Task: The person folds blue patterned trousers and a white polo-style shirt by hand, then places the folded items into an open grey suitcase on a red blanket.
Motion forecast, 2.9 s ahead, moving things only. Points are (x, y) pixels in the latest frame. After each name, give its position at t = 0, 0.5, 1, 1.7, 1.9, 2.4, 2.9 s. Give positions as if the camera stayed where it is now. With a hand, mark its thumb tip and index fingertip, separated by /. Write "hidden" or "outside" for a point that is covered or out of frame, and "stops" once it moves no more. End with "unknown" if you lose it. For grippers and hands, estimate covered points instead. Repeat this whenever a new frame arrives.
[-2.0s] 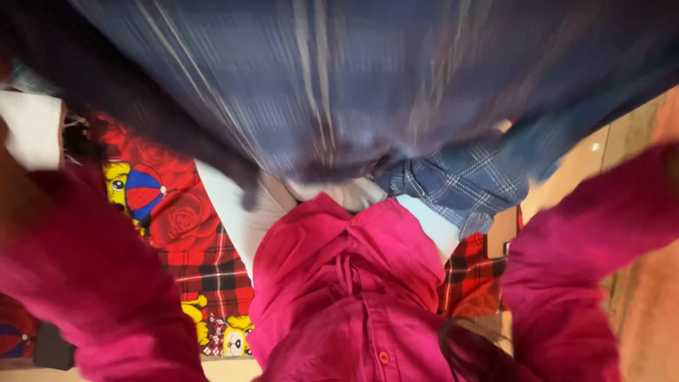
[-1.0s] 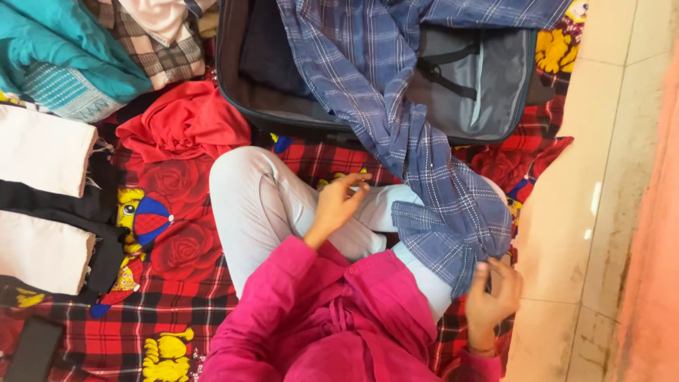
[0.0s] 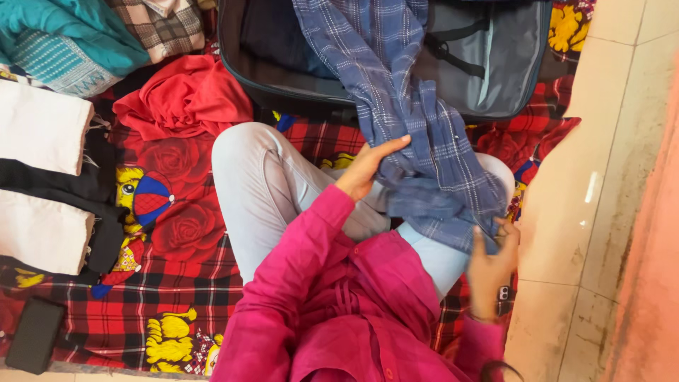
blue plaid long-sleeved garment: (403, 111) (381, 134) (383, 153) (377, 148) (376, 160) (363, 152) (371, 179)
left hand: (405, 140)/(410, 131) (383, 205)/(385, 197) (342, 191)/(350, 179) (322, 263)/(300, 274) (255, 246)/(263, 231) (299, 287)/(286, 279) (283, 294)/(271, 283)
right hand: (477, 230)/(509, 224) (428, 209)/(445, 193) (479, 185)/(476, 167) (446, 243)/(457, 219) (540, 245)/(541, 221) (446, 284)/(447, 263) (451, 298)/(455, 266)

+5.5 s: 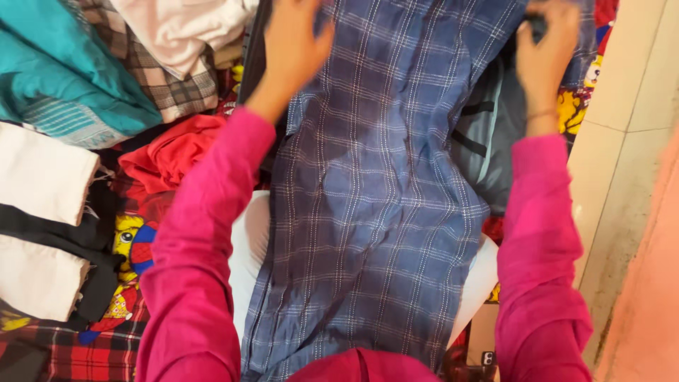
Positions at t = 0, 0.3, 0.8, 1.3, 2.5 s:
blue plaid long-sleeved garment: (382, 164) (377, 187) (375, 201) (377, 214) (386, 189)
left hand: (334, 49)/(326, 23) (321, 153)/(314, 130) (287, 209)/(269, 204) (267, 236)/(252, 230) (307, 163)/(280, 145)
right hand: (522, 36)/(533, 20) (477, 156)/(490, 137) (466, 243)/(471, 241) (473, 294)/(494, 276) (471, 210)/(487, 206)

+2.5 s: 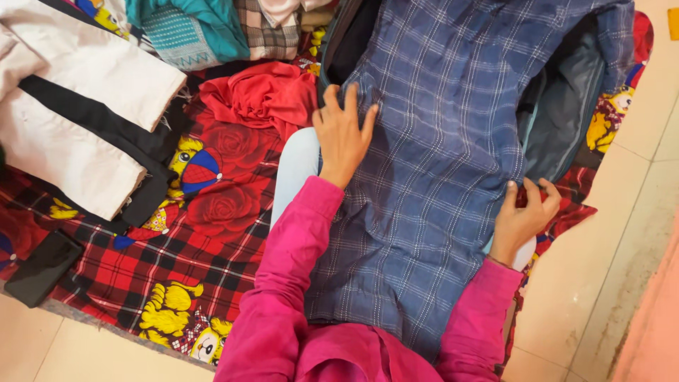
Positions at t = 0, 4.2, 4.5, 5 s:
blue plaid long-sleeved garment: (435, 149) (363, 209) (358, 248) (366, 223)
left hand: (373, 108)/(353, 88) (190, 74)/(175, 60) (409, 203)/(435, 169) (338, 184)/(346, 169)
right hand: (509, 183)/(525, 181) (368, 202)/(368, 180) (455, 193)/(428, 174) (470, 191)/(433, 172)

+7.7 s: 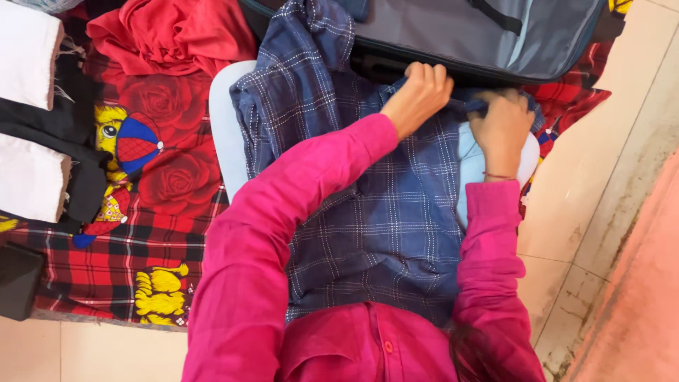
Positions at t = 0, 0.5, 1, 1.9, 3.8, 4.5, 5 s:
blue plaid long-sleeved garment: (377, 191) (397, 172) (396, 164) (383, 170) (395, 168) stops
left hand: (431, 93)/(433, 79) (506, 22)/(494, 8) (475, 8)/(444, 19) (446, 1)/(436, 13) outside (470, 23)/outside (472, 23)/outside
right hand: (475, 114)/(481, 96) (582, 79)/(599, 73) (644, 86)/(655, 78) (393, 240)/(381, 212) (487, 38)/(530, 12) (462, 24)/(489, 0) (462, 24)/(488, 1)

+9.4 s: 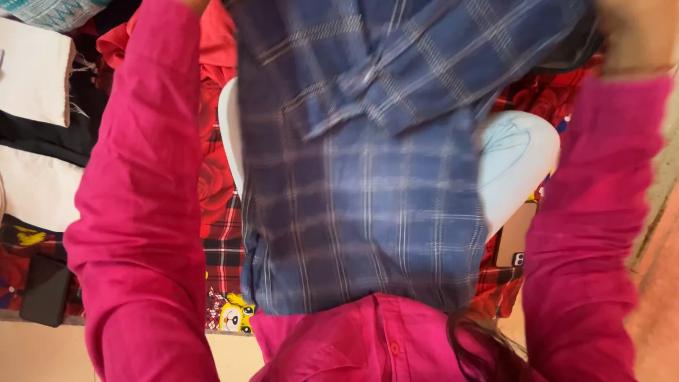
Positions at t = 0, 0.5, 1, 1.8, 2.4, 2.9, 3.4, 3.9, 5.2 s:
blue plaid long-sleeved garment: hidden hidden (398, 107) (397, 164) (409, 182) (404, 194) (391, 191) (392, 193) (383, 140)

